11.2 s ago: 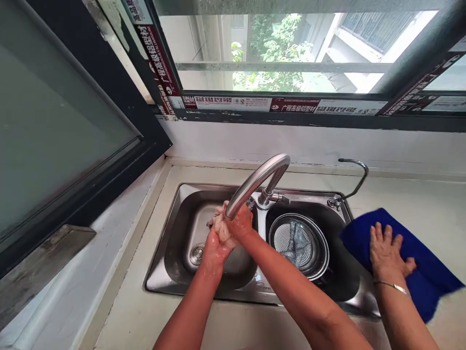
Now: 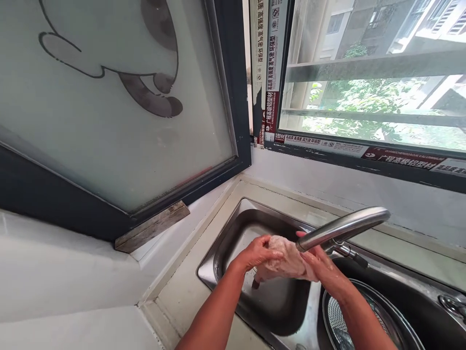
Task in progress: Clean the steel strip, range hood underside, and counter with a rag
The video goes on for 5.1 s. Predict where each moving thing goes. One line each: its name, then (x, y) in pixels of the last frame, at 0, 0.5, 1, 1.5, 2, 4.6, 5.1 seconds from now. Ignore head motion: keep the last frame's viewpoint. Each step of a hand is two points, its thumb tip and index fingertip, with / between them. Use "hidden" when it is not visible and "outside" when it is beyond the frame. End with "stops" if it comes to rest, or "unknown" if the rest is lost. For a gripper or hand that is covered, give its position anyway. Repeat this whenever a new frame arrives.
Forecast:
pale pink rag: (285, 261) (271, 253) (300, 268) (309, 272) (284, 268) (278, 253) (285, 246)
left hand: (283, 259)/(278, 251) (274, 243)/(268, 235) (296, 265)/(281, 256) (299, 249)/(296, 247) (293, 249)/(299, 246) (281, 244)/(284, 247) (282, 233)/(288, 237)
right hand: (299, 249)/(294, 241) (276, 241)/(276, 238) (315, 247)/(312, 246) (315, 248)/(317, 249) (283, 249)/(281, 245) unknown

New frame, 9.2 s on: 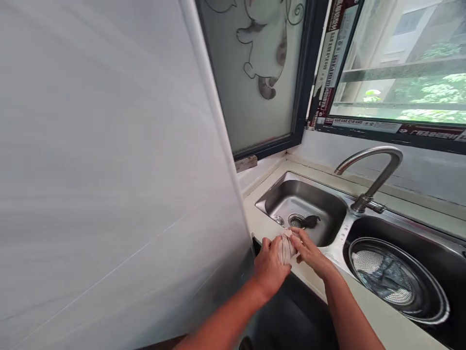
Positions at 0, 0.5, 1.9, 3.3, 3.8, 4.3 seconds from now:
pale pink rag: (286, 248) outside hidden hidden hidden hidden
left hand: (288, 266)/(286, 239) outside unknown
right hand: (292, 236)/(288, 230) outside/(216, 326) unknown

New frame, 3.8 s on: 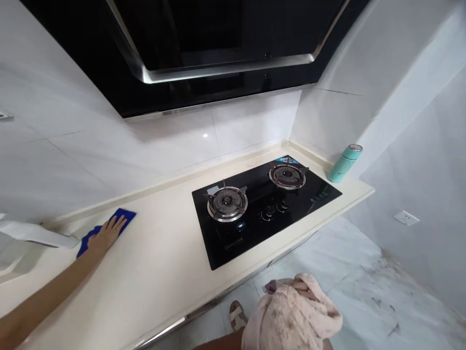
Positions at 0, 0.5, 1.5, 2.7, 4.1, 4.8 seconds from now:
pale pink rag: (247, 281) (230, 245) (236, 247) (217, 253) (218, 258) (206, 253)

